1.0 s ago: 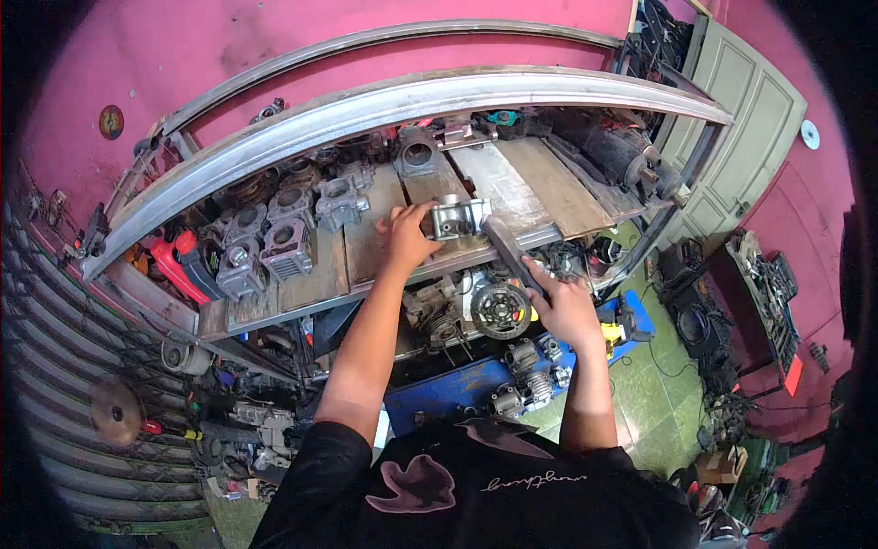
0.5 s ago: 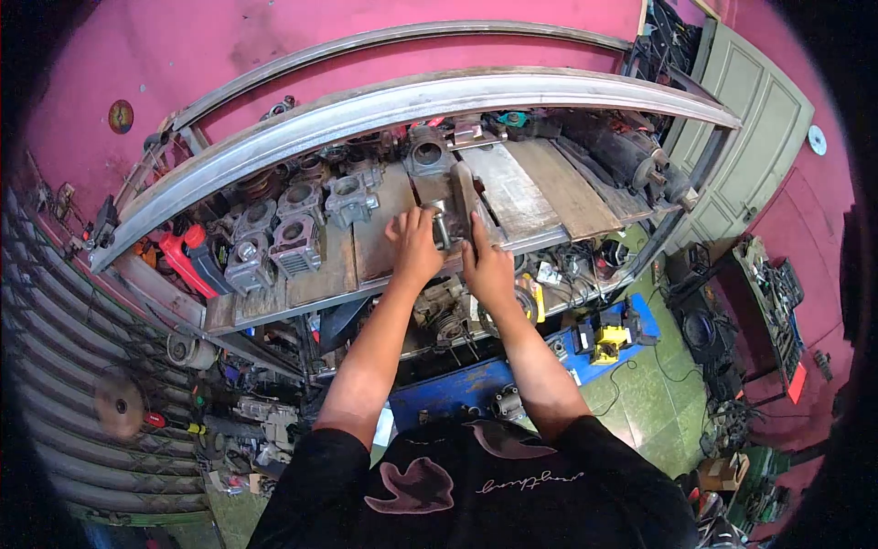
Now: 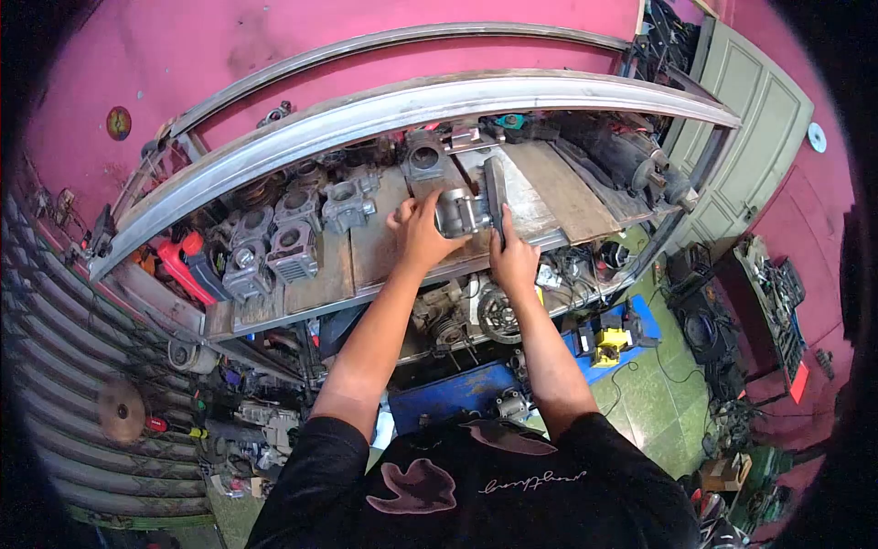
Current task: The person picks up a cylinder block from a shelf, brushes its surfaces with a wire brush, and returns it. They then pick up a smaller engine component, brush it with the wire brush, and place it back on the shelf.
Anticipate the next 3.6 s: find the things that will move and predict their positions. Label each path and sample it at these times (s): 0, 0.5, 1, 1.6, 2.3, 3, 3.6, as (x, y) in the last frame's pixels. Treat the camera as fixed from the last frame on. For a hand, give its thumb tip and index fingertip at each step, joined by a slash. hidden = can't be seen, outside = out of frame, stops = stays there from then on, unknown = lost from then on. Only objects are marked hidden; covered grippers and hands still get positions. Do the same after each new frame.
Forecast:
grey metal cylinder block: (461, 213) (482, 207) (479, 215) (482, 210) (455, 211) (449, 236) (367, 259)
wire brush with dark handle: (497, 200) (520, 220) (488, 227) (523, 244) (539, 221) (503, 189) (503, 189)
left hand: (466, 239)/(442, 191) (478, 236)/(468, 183) (477, 241)/(468, 185) (473, 241)/(465, 187) (450, 244)/(423, 196) (447, 265)/(430, 213) (362, 293)/(349, 245)
right hand: (494, 236)/(506, 205) (514, 264)/(530, 232) (489, 273)/(498, 235) (518, 287)/(532, 255) (540, 250)/(557, 233) (485, 255)/(468, 204) (402, 281)/(380, 250)

